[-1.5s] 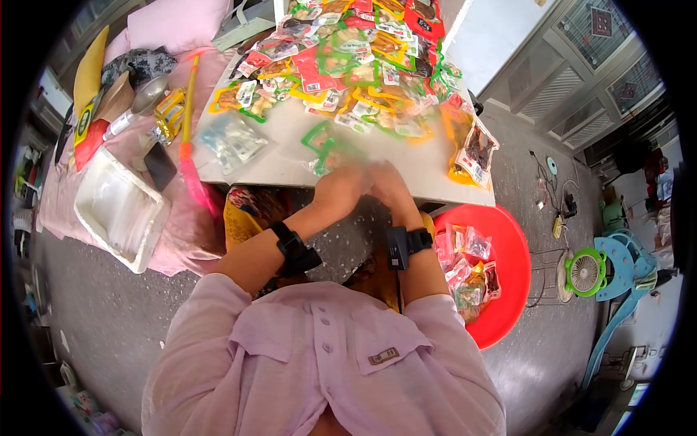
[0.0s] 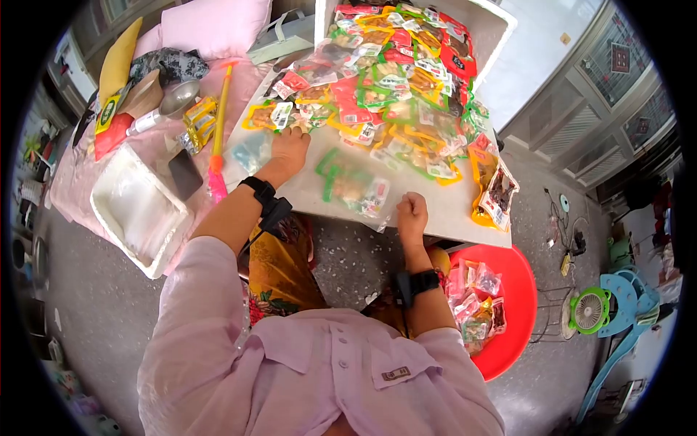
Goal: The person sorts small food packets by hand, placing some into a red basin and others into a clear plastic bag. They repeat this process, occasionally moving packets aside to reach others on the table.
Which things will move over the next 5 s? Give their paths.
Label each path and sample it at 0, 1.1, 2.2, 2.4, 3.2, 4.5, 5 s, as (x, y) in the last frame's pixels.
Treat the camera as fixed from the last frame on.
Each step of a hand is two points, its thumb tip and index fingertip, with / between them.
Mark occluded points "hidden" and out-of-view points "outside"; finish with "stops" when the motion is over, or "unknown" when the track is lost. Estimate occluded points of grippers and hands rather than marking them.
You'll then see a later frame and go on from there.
clear zip bag with green packets: (354, 187) (354, 187) (347, 178) (347, 177) (349, 185) (347, 191) (361, 155)
green-edged snack packet: (311, 113) (368, 171) (420, 229) (405, 232) (378, 211) (361, 193) (372, 168)
left hand: (302, 148)/(304, 142) (326, 167)/(326, 162) (377, 210)/(375, 207) (374, 211)/(371, 209) (367, 225)/(370, 220) (344, 241)/(351, 230) (334, 143)/(331, 140)
right hand: (403, 202)/(405, 196) (404, 207)/(404, 201) (424, 239)/(420, 236) (411, 239)/(405, 239) (395, 219)/(390, 217) (391, 226)/(392, 219) (410, 144)/(409, 146)

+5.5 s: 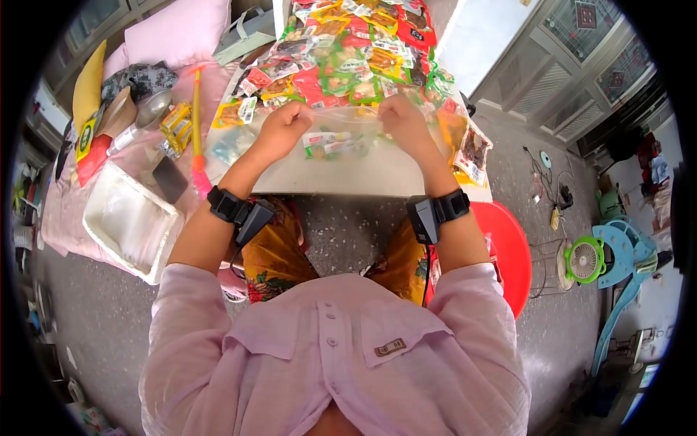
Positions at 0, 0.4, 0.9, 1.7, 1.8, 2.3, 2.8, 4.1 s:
clear zip bag with green packets: (340, 135) (329, 200) (373, 234) (450, 273) (450, 273) (450, 273) hidden hidden
green-edged snack packet: (344, 145) (358, 220) (412, 244) hidden hidden hidden hidden hidden
left hand: (310, 121)/(308, 122) (324, 170)/(329, 166) (342, 221)/(343, 220) (282, 225)/(284, 220) (283, 225)/(284, 220) (281, 223)/(281, 220) (189, 210)/(183, 202) (237, 189)/(242, 196)
right hand: (384, 113)/(383, 114) (399, 185)/(399, 170) (423, 241)/(423, 236) (482, 267)/(481, 268) (478, 268)/(478, 268) (463, 261)/(463, 259) (410, 219)/(411, 213) (359, 206)/(358, 198)

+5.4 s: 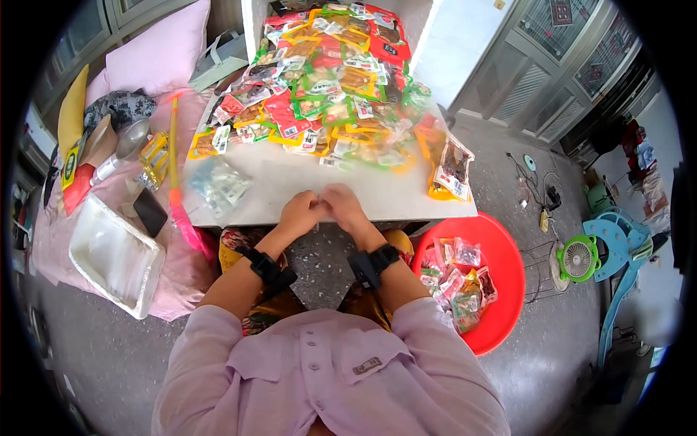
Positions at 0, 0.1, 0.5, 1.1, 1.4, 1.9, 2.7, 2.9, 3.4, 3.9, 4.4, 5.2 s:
second clear zip bag: (317, 205) (318, 205) (311, 181) (294, 182) (293, 184) (294, 183) (299, 183) (304, 184) (305, 185) (310, 189) (313, 189) (327, 191)
yellow-edged snack packet: hidden hidden hidden (382, 148) (374, 145) (364, 142) (379, 143) (368, 179) (368, 202) (362, 220) (356, 219) (330, 192)
left hand: (325, 207)/(315, 205) (322, 206)/(315, 204) (303, 196)/(302, 197) (319, 204)/(317, 205) (319, 205)/(316, 205) (320, 205)/(316, 205) (321, 203)/(317, 204) (327, 202)/(323, 201) (329, 203)/(325, 203) (332, 205)/(330, 204) (337, 207)/(335, 205) (343, 209)/(342, 207)
right hand: (323, 192)/(321, 192) (323, 192)/(321, 192) (330, 188)/(331, 189) (368, 147)/(369, 141) (366, 127)/(363, 119) (358, 131)/(361, 123) (399, 137)/(398, 142) (395, 171)/(394, 169) (390, 191)/(388, 189) (361, 194)/(361, 194) (375, 209)/(376, 205) (359, 198)/(355, 195)

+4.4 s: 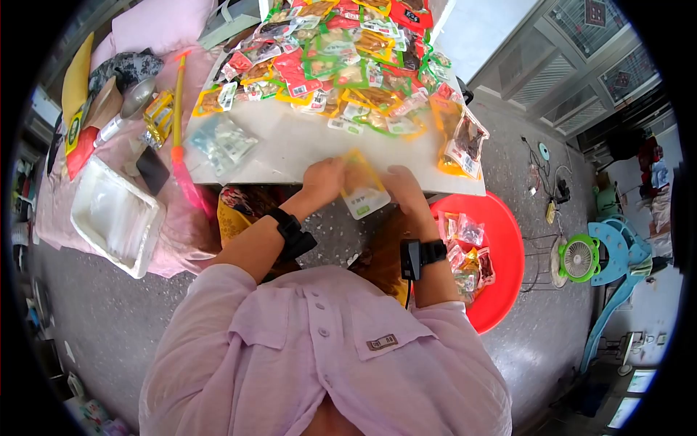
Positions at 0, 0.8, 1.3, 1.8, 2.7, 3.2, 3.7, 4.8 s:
second clear zip bag: (318, 150) (332, 153) (320, 140) (308, 139) (310, 142) (310, 142) (313, 143) (313, 149)
yellow-edged snack packet: (360, 184) (336, 154) (315, 138) (305, 137) stops
yellow-edged snack packet: hidden hidden hidden (382, 111) (370, 163) (344, 175) (376, 176) (338, 167)
left hand: (341, 170)/(340, 168) (347, 174)/(347, 171) (338, 171)/(338, 169) (332, 174)/(331, 175) (351, 184)/(355, 158) (338, 167)/(347, 159) (330, 181)/(322, 167) (335, 176)/(336, 168)
right hand: (381, 176)/(382, 172) (365, 163)/(362, 160) (348, 159)/(344, 155) (382, 110)/(382, 102) (391, 147)/(386, 147) (374, 184)/(365, 177) (393, 185)/(393, 178) (350, 170)/(345, 162)

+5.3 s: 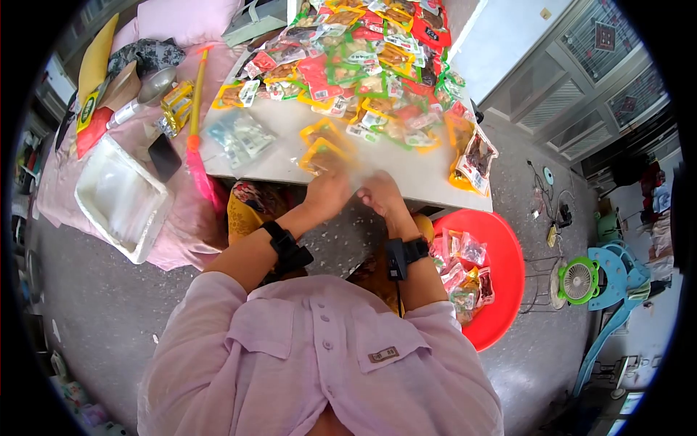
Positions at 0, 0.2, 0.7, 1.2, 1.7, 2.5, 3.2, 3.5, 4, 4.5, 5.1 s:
yellow-edged snack packet: (325, 161) (312, 154) stops
left hand: (348, 186)/(347, 180) (346, 189)/(342, 187) (253, 212)/(280, 218) (221, 205)/(259, 205) (230, 204)/(266, 206) (254, 220)/(271, 208) (248, 212)/(271, 208) unknown
right hand: (364, 178)/(359, 177) (352, 173)/(347, 170) (354, 231)/(351, 229) (347, 227)/(345, 225) stops

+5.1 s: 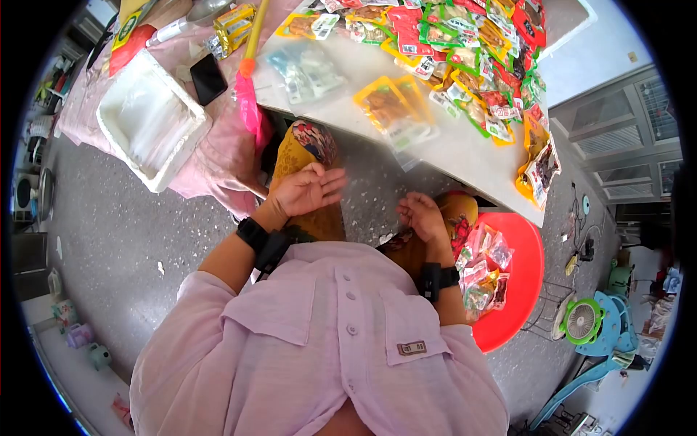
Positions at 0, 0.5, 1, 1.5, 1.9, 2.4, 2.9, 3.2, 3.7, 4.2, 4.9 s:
yellow-edged snack packet: hidden hidden hidden hidden (497, 130) (497, 130) (499, 126) (496, 128) (521, 172) (457, 173) (414, 122)
left hand: (319, 175)/(320, 174) (321, 177)/(320, 175) (321, 179)/(321, 177) (334, 174)/(340, 172) (403, 163)/(401, 149) (412, 155)/(411, 150) (415, 155)/(411, 149) (415, 154)/(412, 149) (415, 150)/(412, 146) (425, 149)/(420, 145) (433, 166)/(435, 158)
right hand: (410, 198)/(406, 196) (411, 199)/(407, 196) (409, 200)/(407, 196) (412, 200)/(409, 197) (439, 187)/(437, 181) (507, 148)/(510, 145) (505, 146)/(505, 149) (503, 141)/(505, 144) (539, 188)/(540, 185) (486, 178)/(484, 177) (447, 159)/(443, 159)

